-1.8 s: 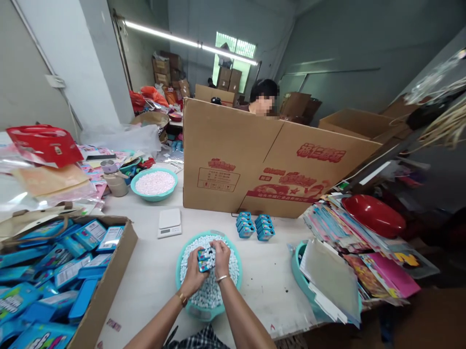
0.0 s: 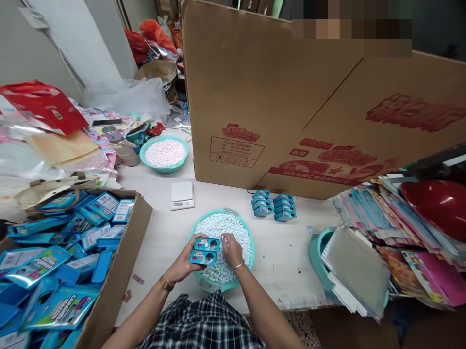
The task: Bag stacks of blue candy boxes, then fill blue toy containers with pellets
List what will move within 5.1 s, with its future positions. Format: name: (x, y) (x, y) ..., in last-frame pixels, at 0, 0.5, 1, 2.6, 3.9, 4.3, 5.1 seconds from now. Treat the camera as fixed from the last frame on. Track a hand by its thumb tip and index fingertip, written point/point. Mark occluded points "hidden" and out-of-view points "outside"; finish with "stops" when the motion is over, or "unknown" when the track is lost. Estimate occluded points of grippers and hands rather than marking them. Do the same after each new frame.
pair of blue toy containers: (205, 251) (213, 240) (209, 244) (261, 218) stops
pair of blue toy containers: hidden hidden hidden hidden (58, 219) (108, 282) (222, 285)
left hand: (205, 268)/(206, 237) (209, 255)/(212, 231) (205, 258)/(210, 234) (184, 257)/(172, 249) (77, 222)/(53, 221) (85, 286)/(117, 263) unknown
right hand: (222, 238)/(221, 236) (235, 229)/(234, 227) (232, 226)/(228, 225) (272, 225)/(267, 210) (155, 273)/(164, 263) (147, 303)/(159, 247) (218, 297)/(222, 254)

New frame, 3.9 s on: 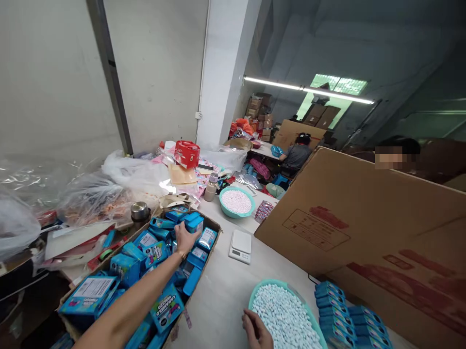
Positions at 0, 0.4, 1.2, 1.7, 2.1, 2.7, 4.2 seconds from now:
pair of blue toy containers: (192, 223) (251, 294) outside (284, 346) (272, 316) (290, 323) (295, 320)
left hand: (202, 231)/(188, 222) (248, 287)/(249, 281) unknown
right hand: (247, 313)/(245, 309) (299, 333)/(284, 286) outside/(324, 337) outside/(290, 323) outside/(300, 330) (314, 320)/(306, 314) (310, 304)/(305, 309)

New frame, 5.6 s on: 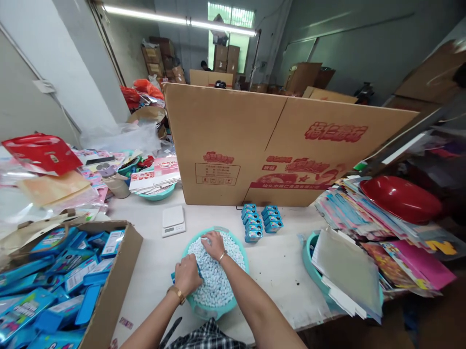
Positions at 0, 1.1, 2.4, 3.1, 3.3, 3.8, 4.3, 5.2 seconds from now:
pair of blue toy containers: (195, 271) (201, 265) (203, 267) (189, 265) (183, 258) (186, 255) (200, 258) (204, 264)
left hand: (196, 276)/(197, 262) (211, 267)/(202, 250) (212, 278)/(204, 253) (202, 292)/(197, 256) (200, 291)/(193, 251) (197, 274)/(191, 247) (207, 270)/(202, 248) (212, 274)/(204, 251)
right hand: (204, 241)/(204, 239) (215, 240)/(213, 244) (225, 240)/(214, 240) (230, 258)/(222, 245) (216, 281)/(212, 249) (209, 275)/(210, 261) (225, 243)/(222, 245) (218, 251)/(217, 239)

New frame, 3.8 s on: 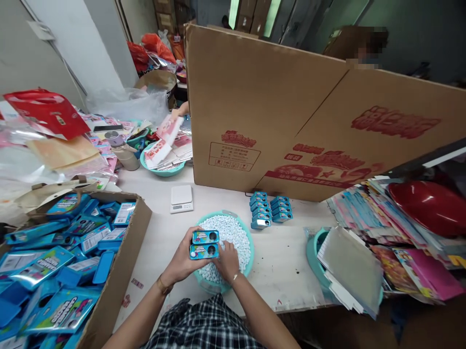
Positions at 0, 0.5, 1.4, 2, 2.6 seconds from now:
pair of blue toy containers: (205, 244) (213, 243) (216, 245) (227, 249) (264, 255)
left hand: (210, 259)/(203, 231) (216, 253)/(212, 232) (222, 258)/(214, 235) (238, 259)/(225, 235) (277, 268)/(270, 238)
right hand: (215, 255)/(217, 243) (236, 230)/(232, 230) (231, 238)/(230, 226) (247, 272)/(243, 234) (276, 271)/(269, 236)

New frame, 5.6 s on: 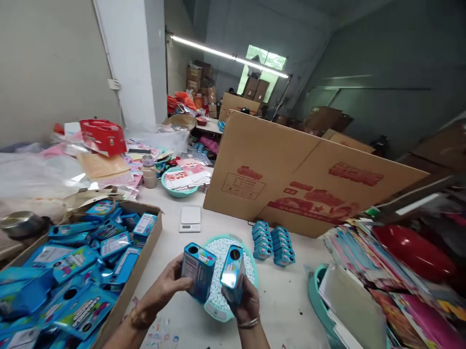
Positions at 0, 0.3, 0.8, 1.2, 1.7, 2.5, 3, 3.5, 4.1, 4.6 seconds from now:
pair of blue toy containers: (215, 272) (235, 269) (234, 257) (203, 265) (194, 258) (225, 258) (222, 262) (224, 260) (225, 262) (221, 260)
left hand: (193, 277)/(201, 258) (222, 267)/(223, 252) (228, 255)/(232, 248) (207, 259)/(203, 256) (196, 252)/(195, 252) (221, 267)/(226, 250) (225, 269)/(220, 250) (227, 267)/(221, 248) (226, 271)/(222, 250) (220, 266)/(219, 252)
right hand: (242, 274)/(232, 269) (249, 269)/(234, 267) (245, 256)/(243, 251) (228, 267)/(229, 260) (208, 254)/(209, 251) (234, 252)/(233, 249) (236, 244)/(234, 247) (236, 240)/(234, 245) (235, 247)/(229, 255) (225, 243)/(224, 240)

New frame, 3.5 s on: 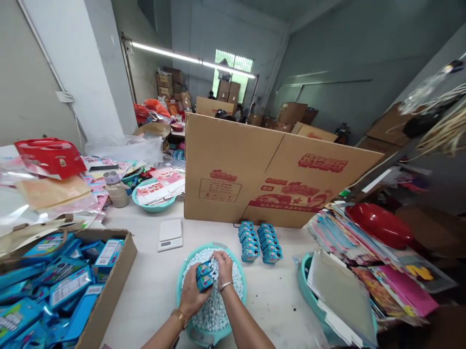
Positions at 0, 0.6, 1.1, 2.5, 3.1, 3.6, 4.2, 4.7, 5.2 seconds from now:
pair of blue toy containers: (205, 275) (205, 278) (204, 275) (207, 275) (209, 269) (209, 275) (212, 282) (199, 282) (206, 273)
left hand: (208, 283)/(201, 263) (207, 288)/(202, 264) (202, 282)/(201, 266) (209, 281)/(199, 261) (212, 282)/(206, 260) (211, 290)/(203, 265) (216, 299)/(212, 268) (202, 298)/(199, 267) (204, 287)/(202, 262)
right hand: (215, 250)/(213, 257) (214, 259)/(209, 269) (207, 254)/(206, 251) (214, 251)/(212, 256) (214, 253)/(212, 260) (222, 256)/(219, 261) (226, 258)/(222, 264) (209, 285)/(207, 274) (228, 257)/(225, 259)

